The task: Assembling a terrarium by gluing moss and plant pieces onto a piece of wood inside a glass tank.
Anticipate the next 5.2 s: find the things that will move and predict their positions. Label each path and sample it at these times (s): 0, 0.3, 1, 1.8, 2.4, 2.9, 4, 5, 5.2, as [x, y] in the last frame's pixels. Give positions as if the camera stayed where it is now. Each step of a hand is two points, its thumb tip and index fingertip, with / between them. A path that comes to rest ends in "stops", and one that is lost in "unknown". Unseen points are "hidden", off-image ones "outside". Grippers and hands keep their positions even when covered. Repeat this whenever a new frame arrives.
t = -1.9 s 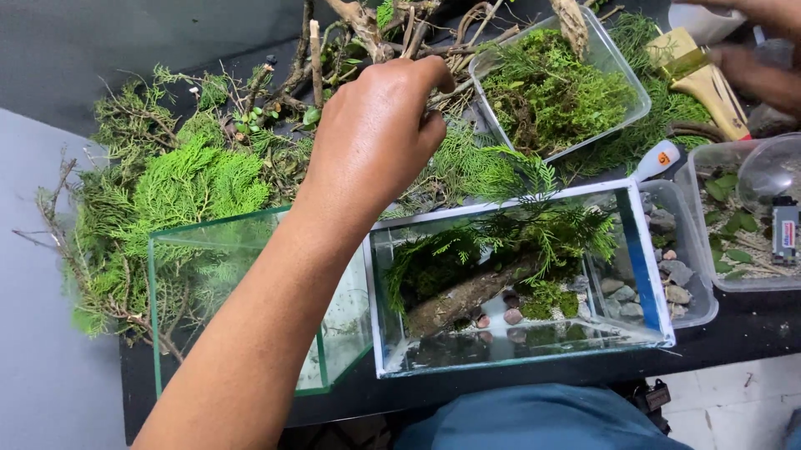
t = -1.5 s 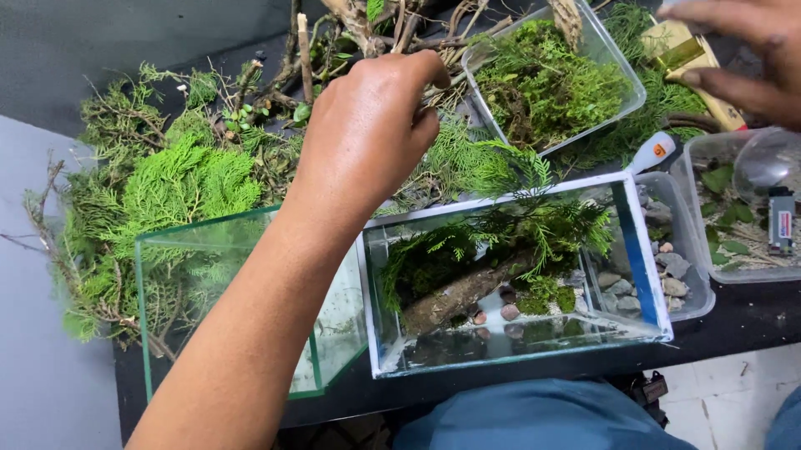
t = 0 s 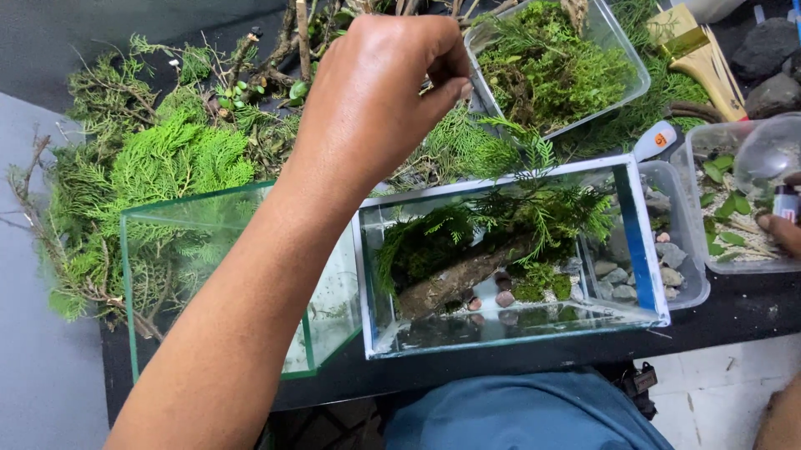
grey lighter: hidden hidden [795, 174] [656, 223] hidden hidden [676, 191] [666, 197] [661, 197]
left hand: [456, 90]/[456, 80] [454, 90]/[459, 83] [448, 93]/[451, 90] [445, 98]/[447, 93] [443, 97]/[446, 95] [440, 102]/[445, 98] stops

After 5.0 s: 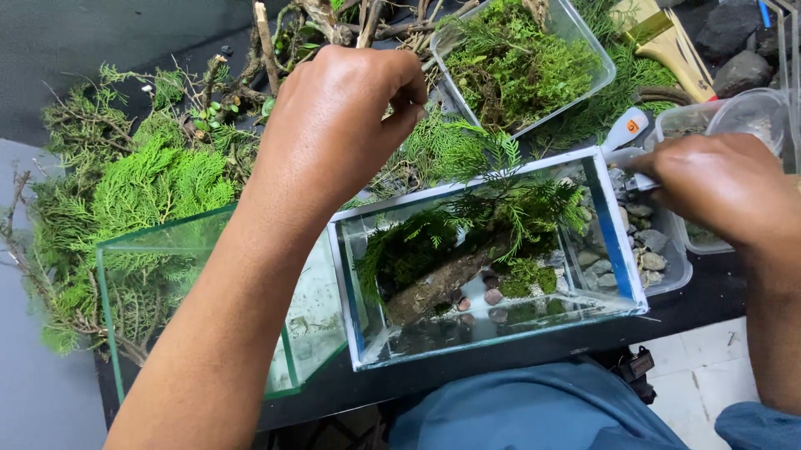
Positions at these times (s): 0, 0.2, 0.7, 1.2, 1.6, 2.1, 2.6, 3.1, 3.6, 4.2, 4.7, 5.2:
grey lighter: [642, 183] [638, 183] [648, 174] [658, 164] [649, 112] [670, 152] [639, 178] [642, 192] [640, 179] [674, 175] [640, 187] [628, 187]
right hand: [665, 199]/[615, 162] [666, 184]/[672, 188] [663, 181]/[659, 185] [678, 175]/[632, 163] [639, 133]/[640, 114] [681, 167]/[635, 151] [667, 162]/[650, 165] [667, 198]/[616, 177] [659, 172]/[614, 164] [677, 183]/[640, 168] [681, 183]/[675, 187] [664, 184]/[658, 179]

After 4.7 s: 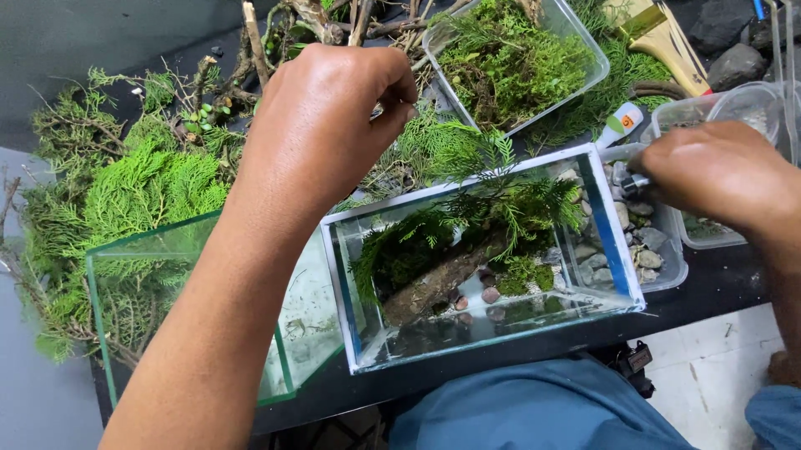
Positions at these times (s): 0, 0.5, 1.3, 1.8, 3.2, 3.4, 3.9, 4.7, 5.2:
grey lighter: [637, 183] [624, 183] [681, 115] [651, 96] hidden [665, 147] [599, 74] [473, 64] [485, 70]
short translucent glue stick piece: hidden hidden hidden hidden hidden hidden [447, 90] [446, 16] [448, 19]
left hand: [388, 108]/[400, 104] [391, 107]/[395, 103] [392, 110]/[398, 103] [393, 109]/[395, 109] [386, 111]/[389, 114] [413, 114]/[412, 109] [441, 94]/[437, 84] [441, 38]/[432, 23] [433, 40]/[431, 26]
right hand: [678, 179]/[672, 182] [660, 179]/[654, 174] [673, 131]/[649, 115] [644, 109]/[625, 89] [671, 179]/[678, 182] [645, 163]/[637, 132] [607, 96]/[586, 63] [487, 17]/[468, 64] [482, 56]/[464, 65]

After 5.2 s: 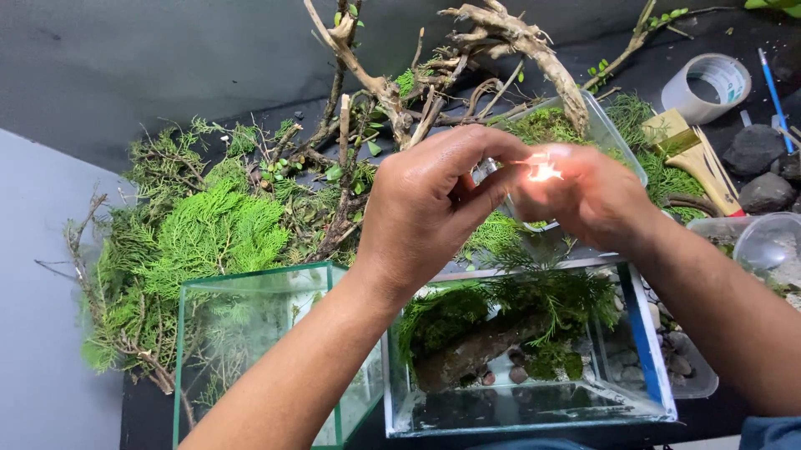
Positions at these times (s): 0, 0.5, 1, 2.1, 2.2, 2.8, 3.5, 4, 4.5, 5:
grey lighter: [542, 176] [541, 178] [543, 181] [542, 182] [544, 181] [545, 180] [548, 182] [546, 179] [548, 179] [604, 127]
short translucent glue stick piece: [534, 161] [539, 164] [541, 172] [540, 168] [540, 169] [537, 176] stops
left hand: [519, 172]/[521, 164] [528, 176]/[525, 168] [533, 180]/[531, 172] [526, 177]/[530, 171] [527, 176]/[528, 169] [523, 178]/[528, 178] [535, 187]/[528, 170] [526, 180]/[526, 179] [530, 182]/[525, 184] [538, 192]/[527, 181]
right hand: [540, 164]/[524, 169] [540, 175]/[546, 195] [536, 173]/[547, 195] [543, 173]/[546, 194] [544, 173]/[547, 188] [546, 168]/[550, 193] [546, 159]/[547, 193] [546, 165]/[552, 198] [549, 174]/[548, 197] [643, 100]/[590, 109]

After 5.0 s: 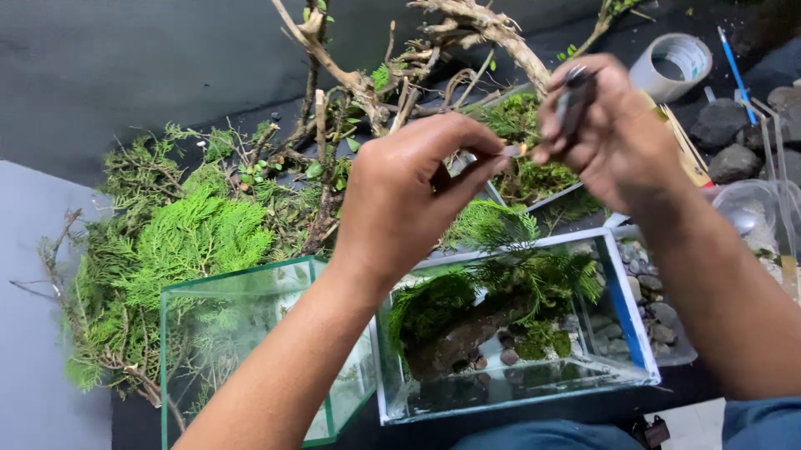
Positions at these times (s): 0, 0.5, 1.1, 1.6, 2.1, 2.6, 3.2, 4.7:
grey lighter: [572, 103] [697, 107] [733, 184] hidden hidden hidden hidden hidden
short translucent glue stick piece: [513, 150] [559, 208] [575, 266] [550, 274] hidden hidden hidden hidden
small green leaf: hidden [656, 196] [656, 196] [639, 201] [627, 206] [617, 209] [625, 221] [628, 232]
left hand: [511, 166]/[499, 155] [539, 216]/[529, 205] [568, 274]/[557, 261] [538, 276]/[538, 270] [501, 275]/[502, 278] [486, 320]/[497, 322] [482, 338]/[490, 333] [488, 330]/[500, 331]
right hand: [605, 73]/[558, 87] [687, 105]/[676, 99] [713, 193]/[715, 178] [649, 210]/[639, 187] [639, 204]/[637, 200] [628, 177]/[630, 171] [626, 187]/[634, 173] [619, 201]/[624, 195]

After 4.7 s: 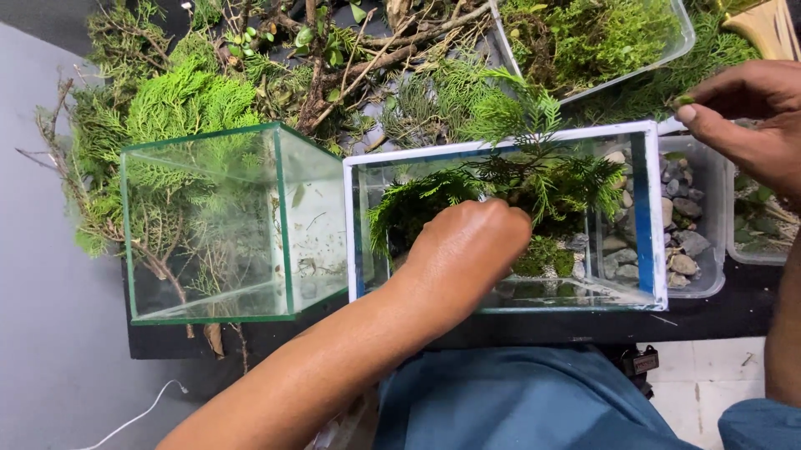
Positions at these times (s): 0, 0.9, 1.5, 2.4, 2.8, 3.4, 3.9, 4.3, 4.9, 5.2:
short translucent glue stick piece: hidden hidden hidden [506, 229] [492, 220] [474, 234] [467, 238] [464, 238] [462, 244] [462, 244]
small green leaf: [683, 101] [674, 108] [708, 110] [750, 157] [545, 219] [451, 224] [410, 218] [365, 212] hidden hidden
left hand: [485, 245]/[498, 248] [481, 245]/[494, 244] [475, 255]/[487, 255] [496, 241]/[487, 244] [483, 233]/[480, 227] [467, 245]/[464, 242] [456, 247]/[456, 243] [453, 249]/[453, 245] [452, 254]/[450, 251] [451, 255]/[448, 252]
right hand: [678, 107]/[687, 100] [672, 113]/[680, 103] [684, 113]/[693, 105] [745, 143]/[739, 171] [603, 211]/[623, 196] [556, 231]/[558, 204] [581, 229]/[556, 210] [529, 229]/[522, 200] [546, 230]/[518, 222] [549, 224]/[522, 214]

